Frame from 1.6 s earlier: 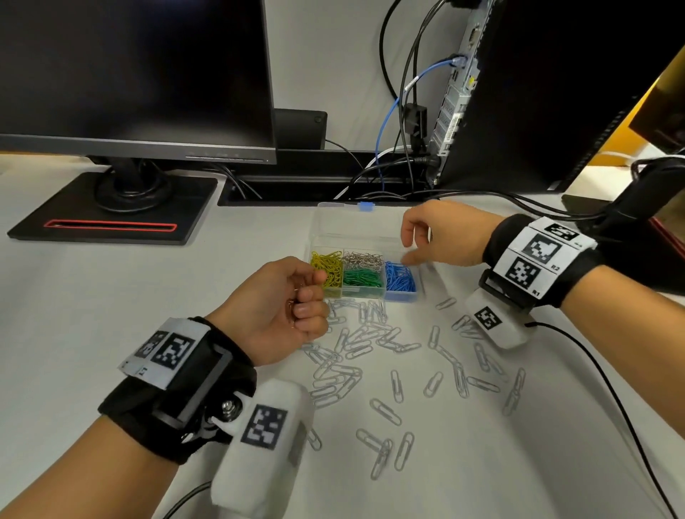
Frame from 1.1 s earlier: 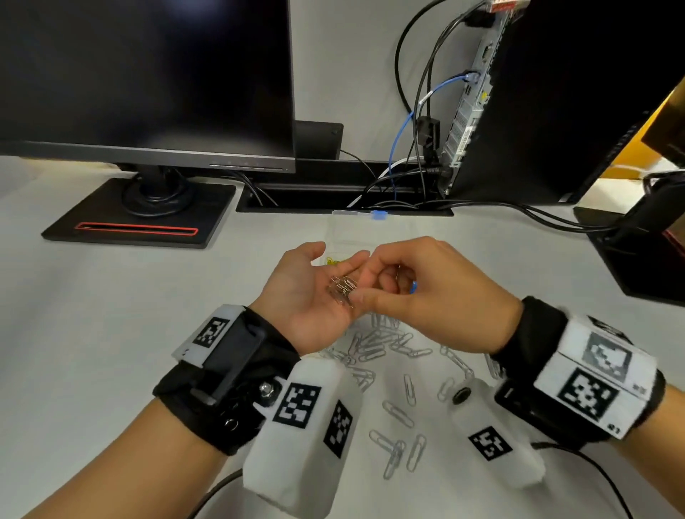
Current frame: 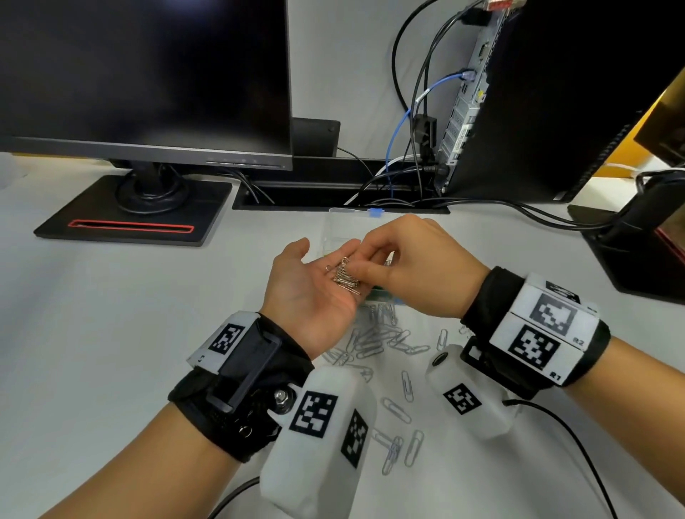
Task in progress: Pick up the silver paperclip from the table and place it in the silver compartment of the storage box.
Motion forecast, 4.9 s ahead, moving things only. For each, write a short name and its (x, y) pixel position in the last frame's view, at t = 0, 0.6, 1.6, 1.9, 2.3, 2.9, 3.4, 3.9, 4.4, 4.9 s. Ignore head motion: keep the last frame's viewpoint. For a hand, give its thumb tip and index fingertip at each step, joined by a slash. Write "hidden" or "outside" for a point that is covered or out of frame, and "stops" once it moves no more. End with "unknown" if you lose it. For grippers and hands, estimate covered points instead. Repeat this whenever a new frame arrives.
bunch of silver paperclips: (346, 278) (378, 219) (365, 216) (365, 214) (354, 222) (340, 218) (353, 219) (355, 212) (361, 213) (363, 217)
left hand: (313, 232)/(368, 238) (343, 175)/(409, 204) (332, 161)/(396, 194) (332, 168)/(394, 204) (324, 172)/(377, 208) (312, 170)/(365, 201) (316, 170)/(381, 199) (322, 163)/(385, 201) (330, 167)/(387, 204) (325, 166)/(374, 198)
right hand: (350, 260)/(351, 272) (382, 206)/(386, 215) (364, 221)/(367, 219) (365, 223)/(370, 222) (377, 230)/(381, 227) (368, 260)/(368, 250) (358, 206)/(364, 209) (351, 219)/(360, 221) (357, 218)/(364, 220) (366, 220)/(371, 220)

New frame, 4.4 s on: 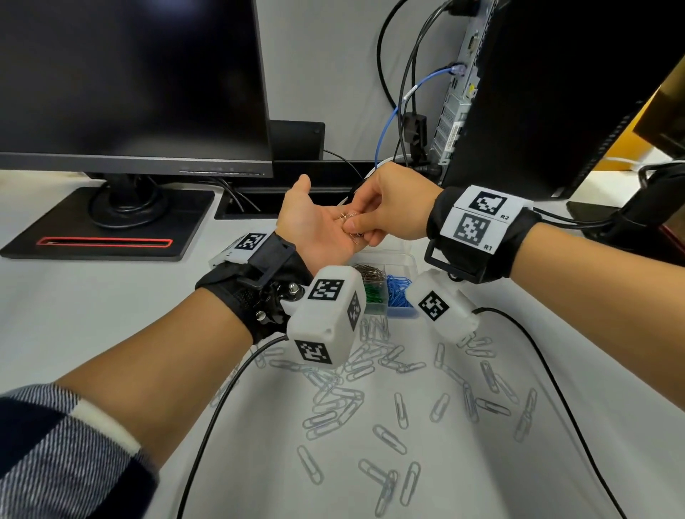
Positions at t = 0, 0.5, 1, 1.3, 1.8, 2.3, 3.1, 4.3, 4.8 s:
bunch of silver paperclips: (348, 220) (351, 224) (349, 223) (349, 226) (360, 229) (357, 229) (362, 261) (364, 274) (364, 274)
left hand: (312, 172)/(376, 210) (307, 172)/(362, 203) (297, 160)/(358, 193) (306, 163)/(363, 196) (323, 165)/(369, 197) (319, 162)/(367, 198) (339, 233)/(352, 242) (358, 261)/(350, 257) (285, 311)/(283, 289)
right hand: (344, 226)/(352, 228) (353, 228)/(360, 228) (349, 233)/(356, 235) (354, 237)/(358, 239) (362, 240)/(367, 240) (366, 235)/(366, 245) (361, 252)/(373, 256) (372, 250)/(374, 253) (444, 341)/(430, 316)

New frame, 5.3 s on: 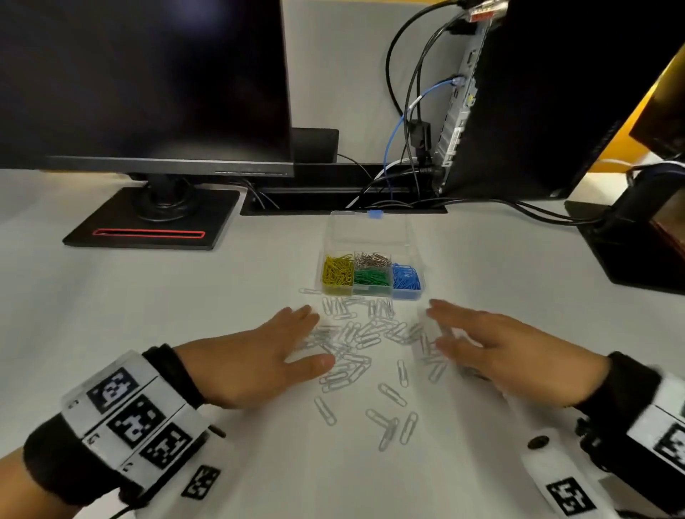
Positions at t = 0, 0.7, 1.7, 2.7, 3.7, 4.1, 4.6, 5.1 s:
pile of white paperclips: (366, 349) (373, 355) (388, 364) (381, 358) (384, 359) (390, 361) (385, 358) (383, 358)
left hand: (328, 358)/(312, 304) (339, 316)/(314, 280) (352, 358)/(355, 319) (371, 360)/(359, 317) (347, 397)/(375, 315) (379, 381)/(382, 329) (384, 353)/(378, 345) (384, 403)/(372, 340)
right hand: (439, 334)/(427, 298) (401, 337)/(386, 310) (452, 354)/(437, 318) (397, 360)/(391, 312) (428, 396)/(381, 317) (405, 385)/(365, 333) (385, 364)/(370, 346) (393, 378)/(363, 338)

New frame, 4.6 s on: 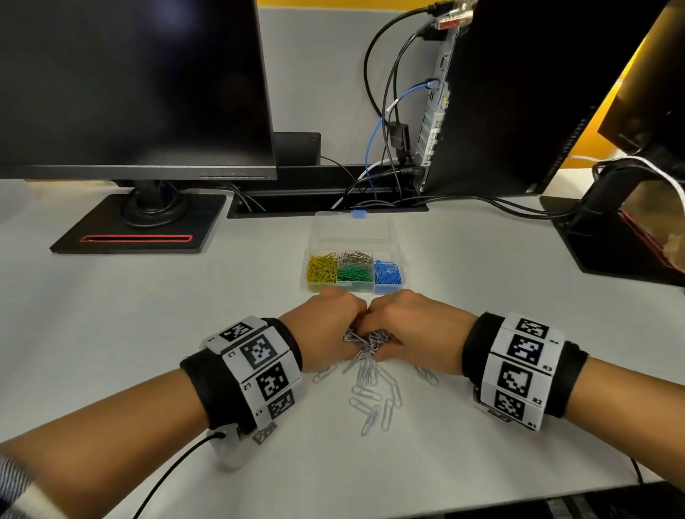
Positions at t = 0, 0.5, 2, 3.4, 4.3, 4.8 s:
pile of white paperclips: (367, 348) (366, 349) (367, 370) stops
handful of white paperclips: hidden hidden (349, 317) (329, 304) (336, 252) (338, 231)
handful of white paperclips: hidden hidden (391, 312) (438, 316) (395, 252) (377, 226)
left hand: (366, 343)/(360, 336) (366, 389)/(355, 332) (364, 334)/(359, 325) (349, 270)/(334, 291) (350, 170)/(337, 197) (362, 191)/(362, 212)
right hand: (368, 353)/(354, 338) (375, 367)/(346, 330) (382, 324)/(377, 316) (418, 281)/(434, 295) (371, 179)/(379, 197) (359, 191)/(365, 210)

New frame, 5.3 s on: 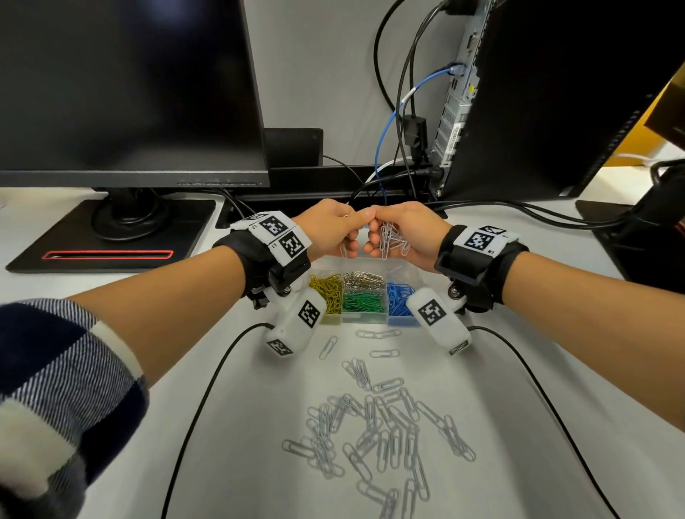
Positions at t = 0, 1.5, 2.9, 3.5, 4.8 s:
left hand: (372, 208)/(364, 231) (351, 208)/(354, 229) (365, 487)/(377, 372) (358, 500)/(401, 392) (383, 394)/(378, 393)
right hand: (370, 208)/(371, 230) (385, 222)/(371, 223) (384, 411)/(365, 334) (397, 476)/(372, 389) (404, 410)/(403, 399)

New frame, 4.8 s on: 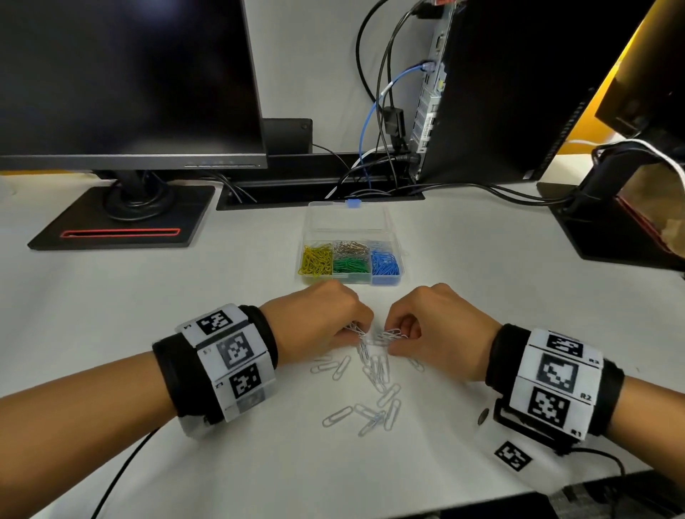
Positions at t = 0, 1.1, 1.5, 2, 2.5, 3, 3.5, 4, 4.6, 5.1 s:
pile of white paperclips: (372, 375) (372, 375) (372, 375) (372, 375) (372, 375) (372, 375) (372, 375) (372, 375) (365, 349) (363, 344)
handful of white paperclips: (355, 330) (339, 303) (336, 259) (333, 219) (335, 220) (333, 221) hidden hidden hidden hidden
handful of white paperclips: (393, 335) (426, 309) (400, 259) (376, 214) (373, 216) (371, 215) hidden hidden hidden hidden
left hand: (368, 331)/(363, 333) (349, 256)/(333, 278) (338, 163)/(326, 188) (344, 182)/(344, 207) (351, 196)/(351, 207) (345, 196)/(349, 199) (323, 199)/(336, 196) (322, 215)/(339, 218) (351, 363)/(349, 323) (368, 373)/(360, 330)
right hand: (384, 344)/(384, 337) (412, 275)/(423, 294) (392, 178)/(406, 198) (362, 176)/(368, 196) (358, 189)/(354, 205) (362, 180)/(351, 203) (358, 193)/(344, 197) (406, 263)/(400, 270) (377, 386)/(372, 323) (360, 367)/(355, 325)

